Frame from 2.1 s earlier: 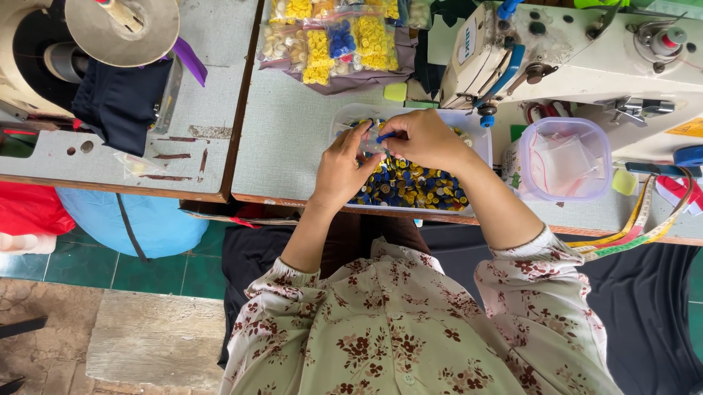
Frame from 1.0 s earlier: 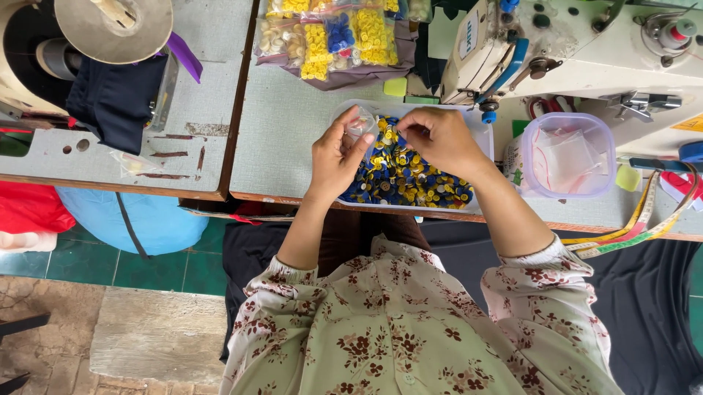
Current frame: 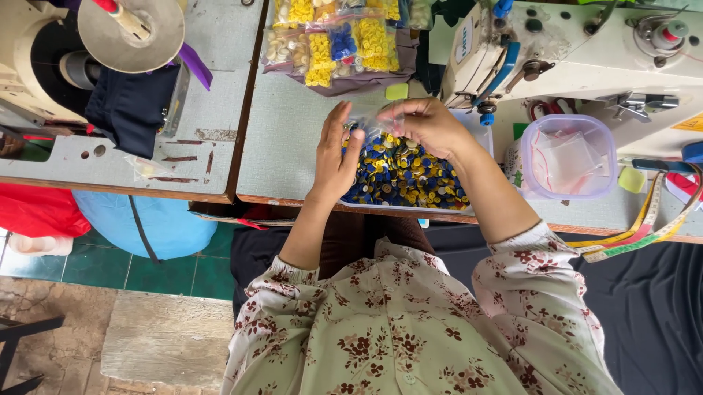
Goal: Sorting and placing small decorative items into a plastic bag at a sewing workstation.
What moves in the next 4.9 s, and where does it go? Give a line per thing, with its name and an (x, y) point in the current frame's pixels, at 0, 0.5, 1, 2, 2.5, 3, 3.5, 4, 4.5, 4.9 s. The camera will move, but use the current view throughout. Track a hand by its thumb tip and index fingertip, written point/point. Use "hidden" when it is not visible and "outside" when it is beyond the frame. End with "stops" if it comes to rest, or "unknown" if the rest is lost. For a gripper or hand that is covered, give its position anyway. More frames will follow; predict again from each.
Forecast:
small clear plastic zip bag: (368, 127) (370, 128) (373, 133) (371, 126) (375, 130) (374, 132) (375, 130) (376, 147) (376, 144) (376, 154)
left hand: (359, 131)/(350, 103) (360, 142)/(344, 108) (364, 149)/(361, 125) (356, 143)/(346, 110) (363, 143)/(362, 123) (361, 141)/(357, 124) (356, 142)/(357, 124) (368, 153)/(376, 137) (394, 164)/(372, 124) (397, 174)/(380, 129)
right hand: (393, 125)/(381, 116) (388, 131)/(375, 131) (388, 134)/(377, 136) (384, 130)/(374, 123) (383, 142)/(377, 133) (377, 145)/(372, 135) (381, 136)/(379, 131) (378, 148)/(371, 148) (429, 133)/(414, 129) (390, 144)/(383, 150)

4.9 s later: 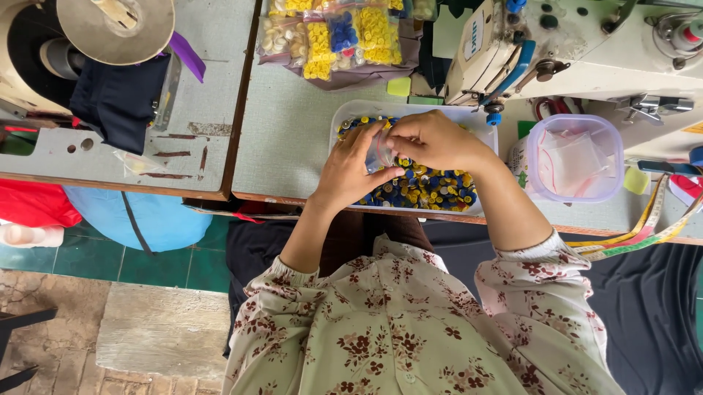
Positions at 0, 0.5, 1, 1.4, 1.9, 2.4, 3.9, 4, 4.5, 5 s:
small clear plastic zip bag: (379, 151) (379, 149) (369, 137) (364, 133) (374, 140) (373, 136) stops
left hand: (400, 171)/(383, 125) (396, 165)/(383, 125) (385, 150)/(368, 119) (380, 143)/(362, 116) (387, 151)/(371, 119) (384, 151)/(369, 121) stops
right hand: (394, 141)/(386, 147) (395, 141)/(383, 142) (427, 164)/(429, 157) (432, 140)/(426, 142) (408, 125)/(403, 129) (409, 127)/(395, 133) (386, 129)/(375, 132) (404, 124)/(395, 127) (421, 140)/(417, 142) (417, 153)/(413, 156)

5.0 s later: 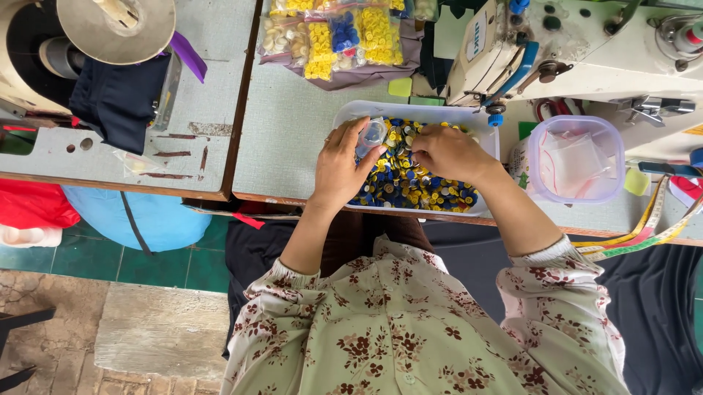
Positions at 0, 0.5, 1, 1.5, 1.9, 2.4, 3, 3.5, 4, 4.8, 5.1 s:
small clear plastic zip bag: (371, 136) (371, 135) (364, 131) (357, 126) (356, 126) (355, 126) (361, 128) (364, 129) (366, 131) (361, 127) (361, 126)
left hand: (382, 148)/(368, 120) (383, 148)/(367, 120) (375, 139)/(361, 118) (369, 135)/(350, 112) (366, 135)/(347, 114) (366, 135)/(347, 113) (373, 140)/(355, 116) (377, 141)/(359, 114) (377, 143)/(361, 116) (373, 138)/(355, 114) (370, 137)/(355, 113)
right hand: (419, 153)/(414, 156) (394, 129)/(387, 131) (386, 119)/(374, 122) (389, 139)/(381, 132) (396, 137)/(391, 135) (375, 141)/(376, 137) (397, 131)/(390, 128) (385, 126)/(378, 124) (378, 122)/(371, 123) (384, 145)/(378, 144) (372, 147)/(375, 149)

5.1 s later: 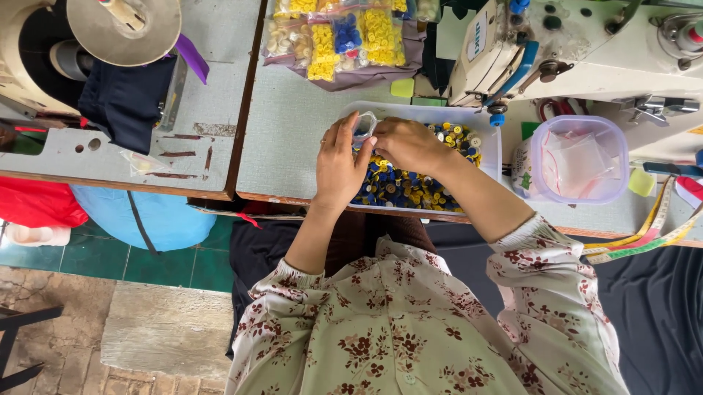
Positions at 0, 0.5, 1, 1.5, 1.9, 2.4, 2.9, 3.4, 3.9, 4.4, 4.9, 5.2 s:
right hand: (375, 148)/(378, 150) (390, 128)/(384, 122) (377, 133)/(375, 127) (368, 125)/(370, 118) (373, 129)/(372, 122) (417, 139)/(413, 130) (416, 171)/(416, 172) (395, 179)/(395, 175) (383, 130)/(379, 130) (391, 161)/(380, 166) (393, 153)/(389, 158) (391, 174)/(384, 177)

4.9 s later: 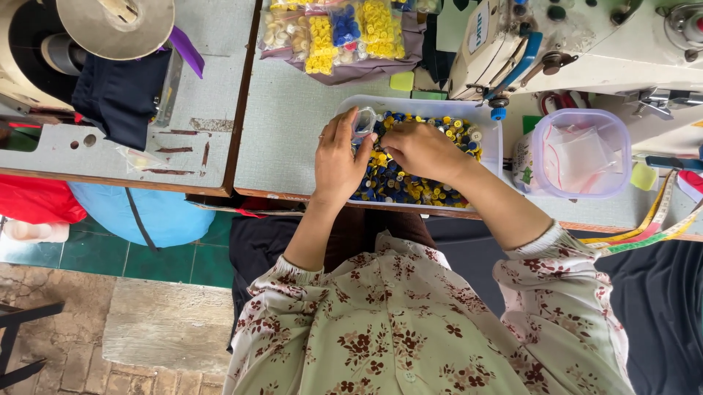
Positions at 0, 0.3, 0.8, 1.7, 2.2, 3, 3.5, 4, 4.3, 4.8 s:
right hand: (391, 147)/(388, 152) (390, 168)/(383, 172) (400, 151)/(394, 156) (416, 144)/(411, 153) (394, 147)/(382, 141) (404, 144)/(397, 144) (396, 137)/(394, 138) (391, 106)/(384, 105) (370, 115)/(365, 115) (372, 122)/(358, 125)

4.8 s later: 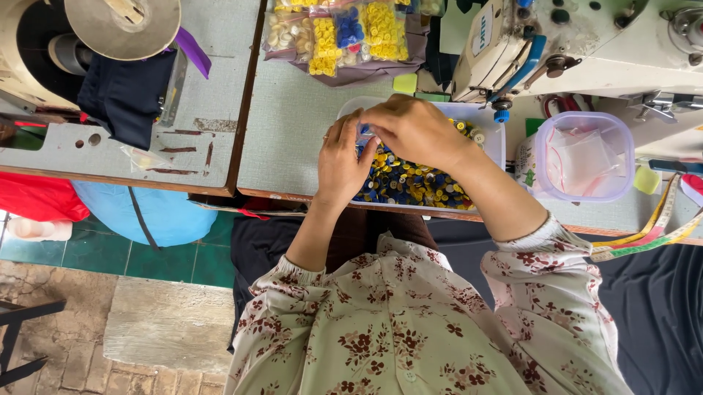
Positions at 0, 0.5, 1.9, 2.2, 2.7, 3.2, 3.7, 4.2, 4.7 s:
right hand: (375, 124)/(362, 126) (399, 142)/(392, 145) (414, 137)/(412, 132) (400, 126)/(394, 126) (396, 126)/(391, 129) (384, 119)/(372, 123) (394, 137)/(391, 134) (415, 135)/(398, 130) (430, 131)/(406, 117)

